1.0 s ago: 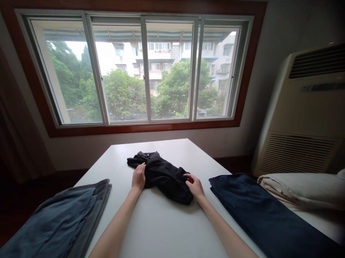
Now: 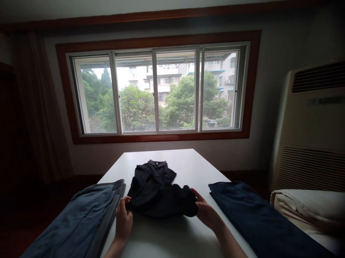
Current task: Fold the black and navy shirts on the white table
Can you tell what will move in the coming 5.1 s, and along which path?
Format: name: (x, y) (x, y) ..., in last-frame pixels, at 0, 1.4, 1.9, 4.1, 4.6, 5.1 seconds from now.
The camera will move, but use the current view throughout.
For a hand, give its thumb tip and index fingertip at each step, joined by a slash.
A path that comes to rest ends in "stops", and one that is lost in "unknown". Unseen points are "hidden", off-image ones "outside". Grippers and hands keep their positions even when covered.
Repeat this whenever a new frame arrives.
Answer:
black polo shirt: (158, 191) (157, 202) (156, 206) (169, 204) hidden hidden
left hand: (128, 211)/(131, 200) (128, 221)/(130, 216) (130, 222)/(132, 218) unknown

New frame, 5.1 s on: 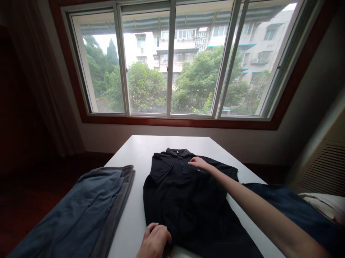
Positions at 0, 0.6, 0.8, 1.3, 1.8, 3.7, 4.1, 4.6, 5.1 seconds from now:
black polo shirt: hidden (180, 196) (177, 196) (185, 201) (192, 215) (187, 192) (183, 188) (183, 187) (187, 183)
right hand: (189, 163)/(192, 164) (150, 153)/(150, 155) (133, 146)/(130, 148) (190, 214)/(187, 195) outside unknown

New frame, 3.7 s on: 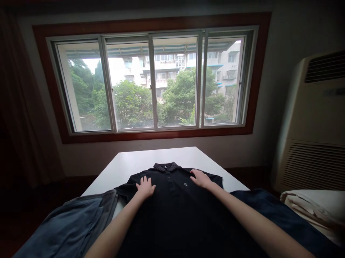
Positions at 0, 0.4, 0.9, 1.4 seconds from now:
black polo shirt: (174, 211) (171, 206) (172, 205) (174, 201)
left hand: (155, 186)/(151, 179) (155, 176)/(151, 172) (155, 171)/(152, 168) (154, 189)/(152, 182)

